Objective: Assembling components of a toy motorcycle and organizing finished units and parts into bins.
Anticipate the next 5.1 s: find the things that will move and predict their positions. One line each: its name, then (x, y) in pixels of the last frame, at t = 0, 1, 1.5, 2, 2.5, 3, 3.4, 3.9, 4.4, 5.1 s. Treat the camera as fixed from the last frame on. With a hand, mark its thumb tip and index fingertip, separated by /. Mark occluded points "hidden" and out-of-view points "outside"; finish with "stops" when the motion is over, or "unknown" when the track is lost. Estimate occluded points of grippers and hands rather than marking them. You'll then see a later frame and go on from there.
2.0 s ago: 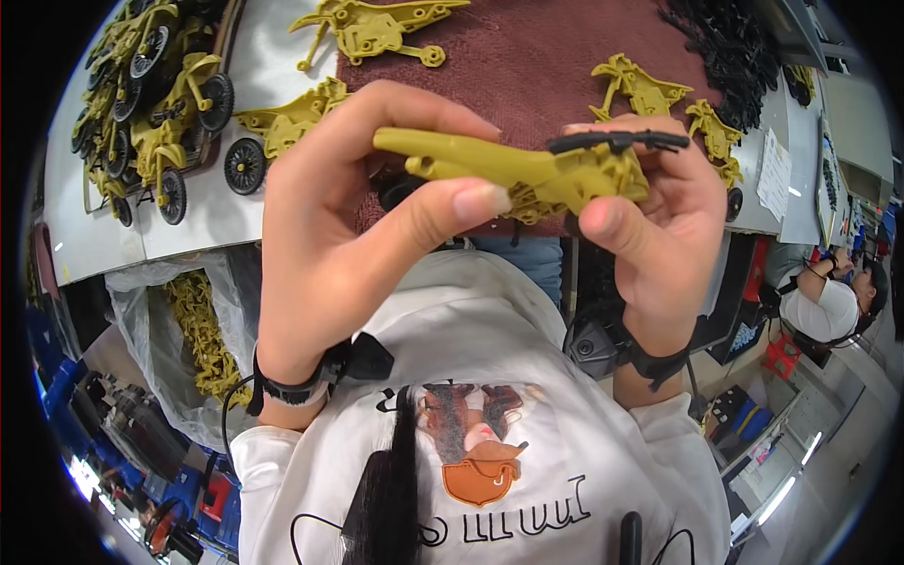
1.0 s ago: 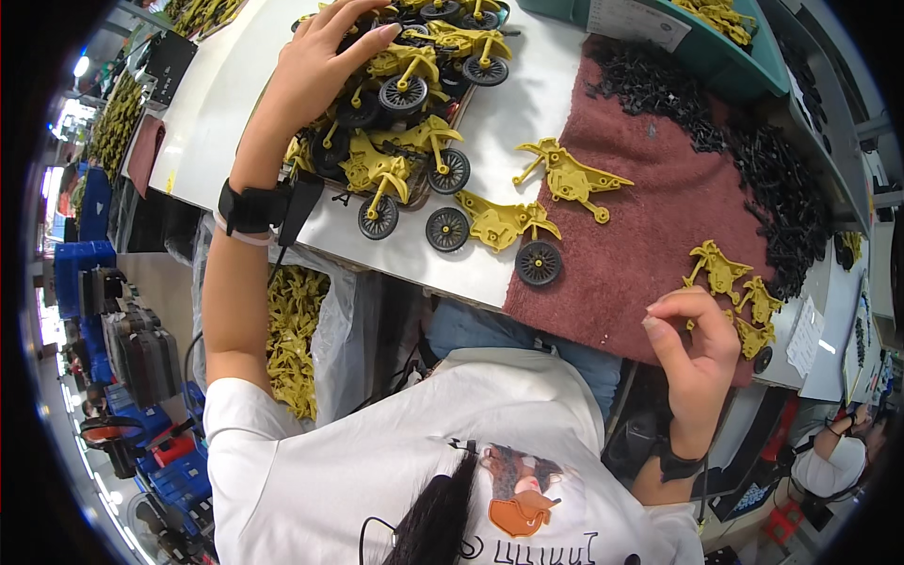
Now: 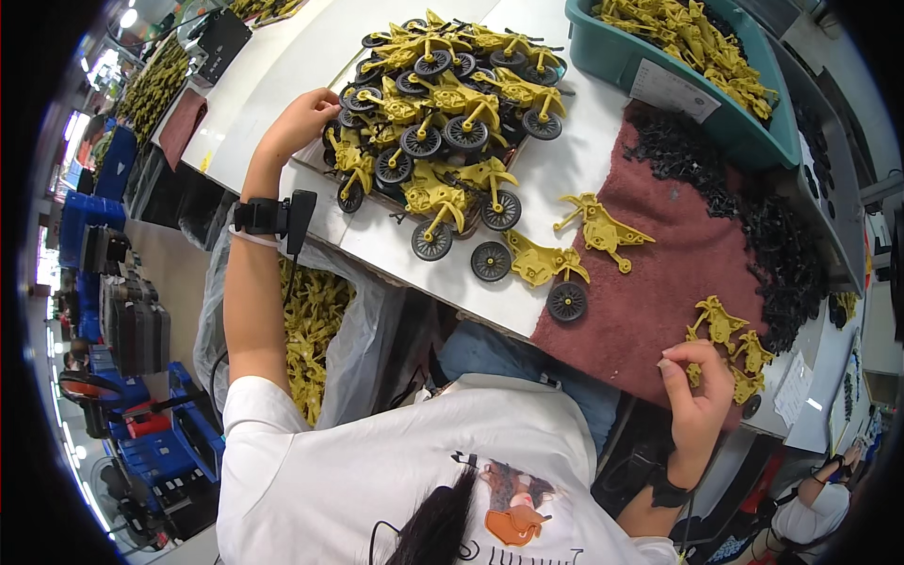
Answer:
yellow motorcycle half with wheels: (537, 263) (537, 263) (537, 263) (548, 265) (575, 284) (617, 311) stops
black toy handlebar: hidden hidden hidden hidden hidden hidden hidden (773, 307) (693, 349) (645, 326)
left hand: (338, 107)/(341, 109) (323, 116)/(323, 115) (333, 113)/(337, 107) (553, 324)/(581, 280) (563, 310)/(595, 261) (619, 148)/(624, 129) (612, 143)/(609, 134) (628, 238)/(641, 231) (576, 355)/(582, 345) (558, 336)/(569, 335)
right hand: (664, 365)/(673, 358) (657, 370)/(663, 360) (667, 366)/(674, 358) (683, 384)/(690, 377) (708, 383)/(715, 376) (793, 356)/(795, 353) (746, 274)/(754, 257) (772, 309)/(774, 293) (685, 356)/(689, 331) (642, 332)/(647, 319)

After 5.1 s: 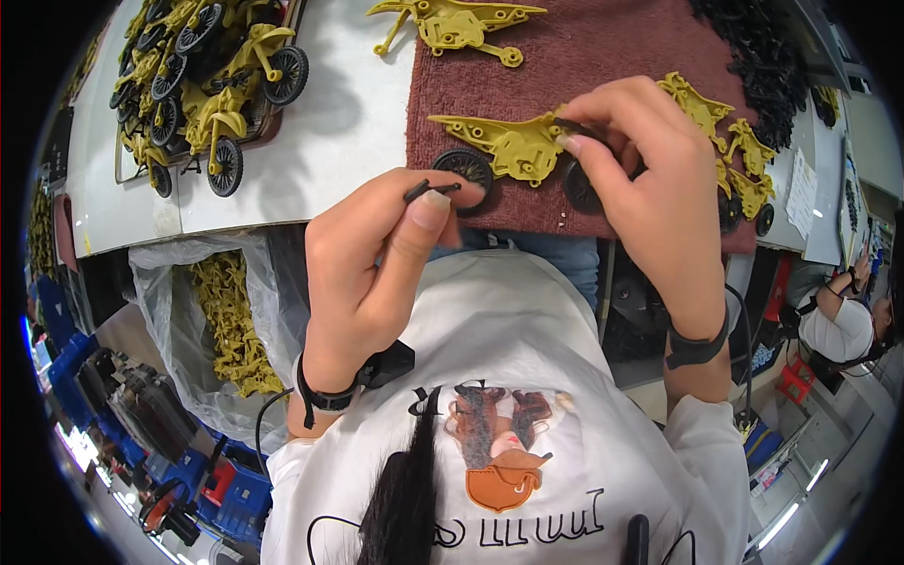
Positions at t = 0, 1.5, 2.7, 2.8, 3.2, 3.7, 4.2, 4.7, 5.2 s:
yellow motorcycle half with wheels: (520, 147) (520, 147) (522, 123) (527, 125) (535, 123) (535, 123) (538, 127) (540, 131) (544, 131)
yellow motorcycle half shell: (452, 24) hidden hidden hidden (443, 31) (487, 22) (559, 115) (540, 121) (548, 123)
small black kickstand: (431, 189) (508, 171) hidden hidden hidden (536, 176) (539, 174) stops
black toy handlebar: (579, 130) (657, 155) (556, 96) (556, 96) (573, 98) (573, 98) (568, 88) (563, 79) (570, 78)
left hand: (432, 196)/(461, 185) (486, 189)/(481, 185) (497, 182)/(494, 184) (501, 182)/(494, 183) (549, 194)/(512, 192) (404, 99)/(380, 37) (493, 149)/(541, 63) (485, 140)/(507, 77) (490, 147)/(530, 88)
right hand: (582, 143)/(582, 122) (642, 167)/(639, 128) (580, 118)/(587, 87) (576, 121)/(587, 92) (462, 48)/outside outside (587, 142)/(584, 96) (582, 138)/(576, 99) (588, 133)/(589, 99)

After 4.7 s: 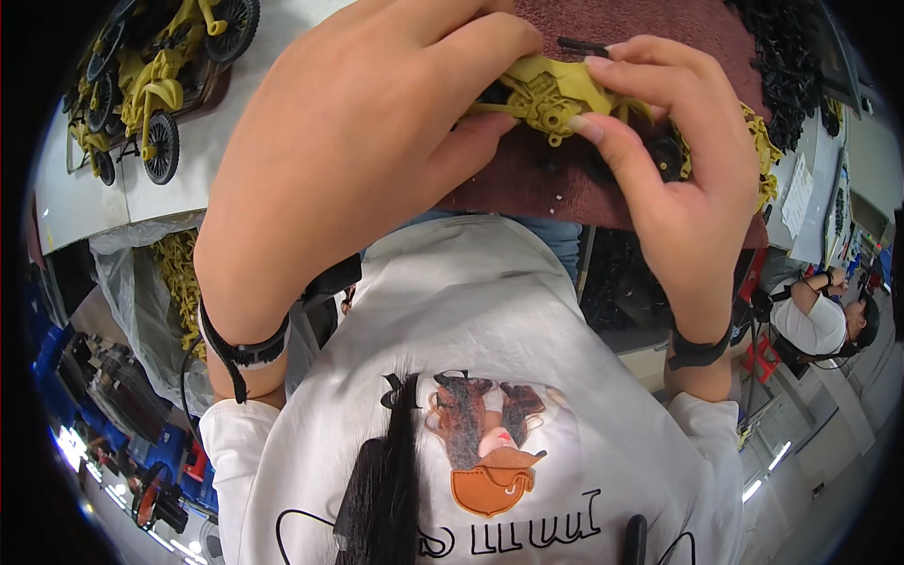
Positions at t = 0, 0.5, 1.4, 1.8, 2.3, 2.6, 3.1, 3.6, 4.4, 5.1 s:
yellow motorcycle half with wheels: (551, 105) (553, 102) (566, 167) (621, 144) (676, 163) (656, 202) (637, 295) (662, 132) hidden hidden
yellow motorcycle half shell: (548, 90) (554, 85) (567, 186) (640, 172) (690, 198) (662, 234) (626, 310) (644, 165) hidden hidden
small black kickstand: (552, 157) (552, 152) hidden hidden (534, 195) (547, 217) (521, 300) hidden hidden hidden
black toy handlebar: (589, 47) (594, 45) (714, 213) (728, 140) hidden hidden hidden hidden hidden hidden
tray stacked with toy motorcycles: (141, 78) (141, 78) (141, 78) (141, 78) (141, 78) (141, 78) (141, 78) (141, 78) (141, 78) outside
left hand: (482, 110)/(522, 34) (484, 117)/(546, 51) (579, 243)/(496, 86) (642, 208)/(511, 58) (541, 241)/(538, 113) (550, 255)/(534, 165) (570, 316)/(527, 229) (289, 173)/outside unknown
right hand: (597, 117)/(600, 72) (602, 112)/(612, 74) (604, 323)/(667, 130) (689, 229)/(660, 103) (611, 238)/(652, 111) (570, 272)/(627, 145) (543, 318)/(596, 200) (579, 210)/(617, 23) unknown

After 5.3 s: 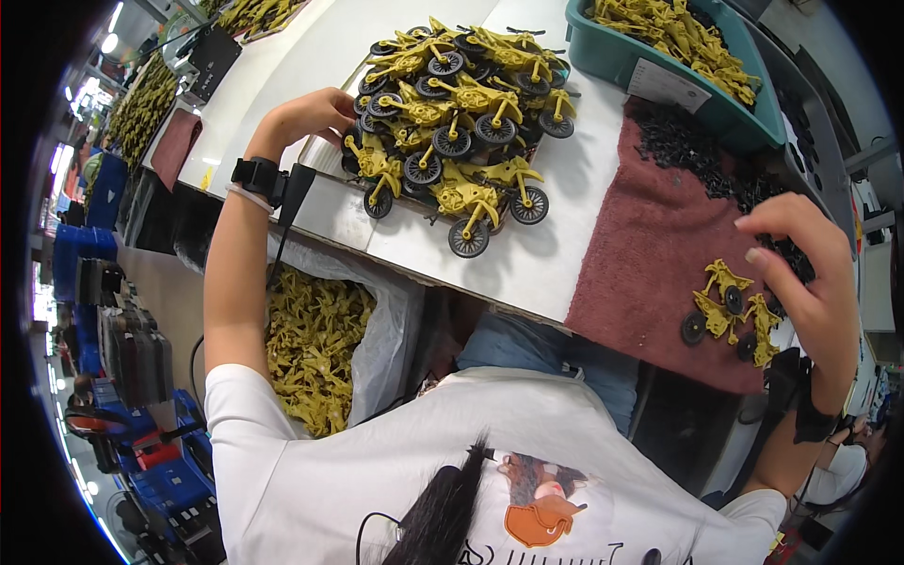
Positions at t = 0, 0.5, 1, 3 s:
yellow motorcycle half with wheels: (508, 51) (526, 46) hidden hidden
tray stacked with toy motorcycles: (452, 127) (460, 122) (459, 112) outside
left hand: (356, 126)/(366, 121) (360, 132)/(371, 128) (356, 121)/(376, 104) outside
right hand: (763, 256)/(759, 231) (790, 304)/(788, 283) (797, 315)/(792, 303) (761, 206)/(761, 163)

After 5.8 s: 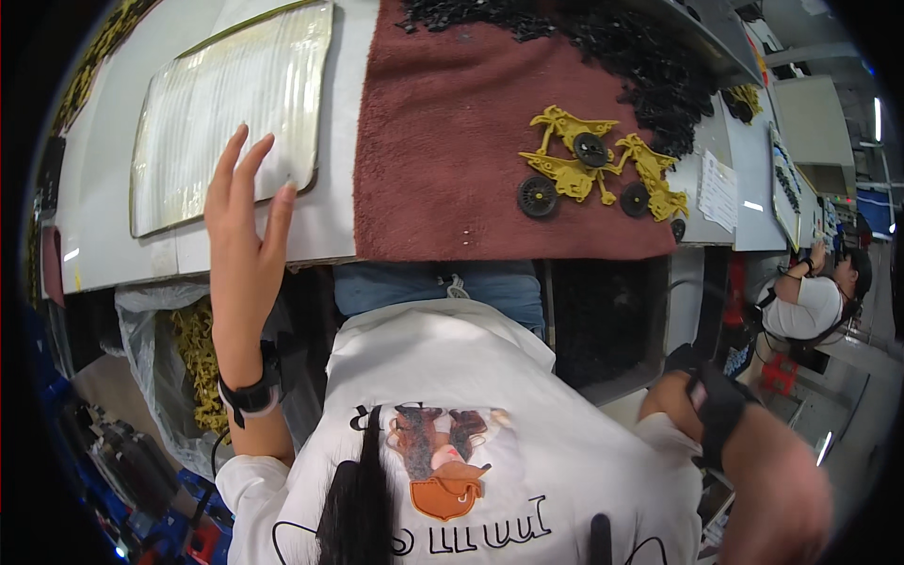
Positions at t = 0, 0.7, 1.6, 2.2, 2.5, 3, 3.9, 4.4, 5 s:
yellow motorcycle half with wheels: (571, 175) (571, 182) (472, 192) stops
black spoked toy wheel: (590, 150) (594, 149) (536, 209) stops
small black kickstand: hidden hidden hidden hidden hidden hidden (414, 227) (433, 227) (455, 227)
black toy handlebar: hidden hidden hidden hidden hidden hidden (528, 193) (549, 186) (550, 183)
left hand: (287, 187)/(272, 139) (553, 198)/(571, 153) (440, 149)/(471, 86) (423, 20)/(422, 7) (421, 14)/(427, 1) (455, 9)/outside (403, 215)/(405, 211) (432, 260)/(422, 251) (455, 243)/(431, 250)

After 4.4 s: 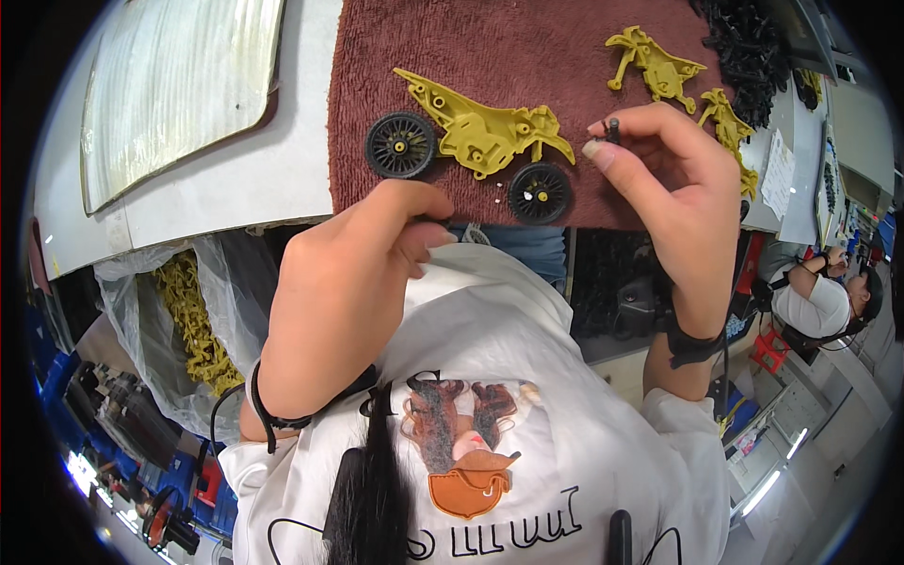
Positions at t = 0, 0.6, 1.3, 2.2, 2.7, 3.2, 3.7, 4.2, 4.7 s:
yellow motorcycle half with wheels: (482, 136) (482, 136) (482, 128) (471, 144) (471, 144) (471, 144) (486, 125) (475, 126) (474, 167)
yellow motorcycle half shell: (660, 69) (660, 69) hidden (635, 58) (701, 82) (506, 121) (489, 123) (486, 160) (483, 201)
small black kickstand: (443, 176) (474, 175) (499, 185) (478, 204) (478, 204) (478, 204) (492, 179) hidden hidden
black toy handlebar: (612, 131) (613, 127) (536, 80) (526, 71) (526, 71) (526, 71) (537, 82) (569, 118) (598, 220)
left hand: (438, 224)/(425, 212) (473, 199)/(438, 210) (482, 189)/(457, 207) (481, 352)/(473, 334) unknown
right hand: (593, 153)/(604, 134) (603, 154)/(603, 129) (549, 113)/(553, 87) (631, 80)/(640, 34) (711, 138)/(718, 87) (553, 150)/(549, 87) (532, 151)/(533, 111) (527, 177)/(628, 70) (531, 299)/(572, 133)

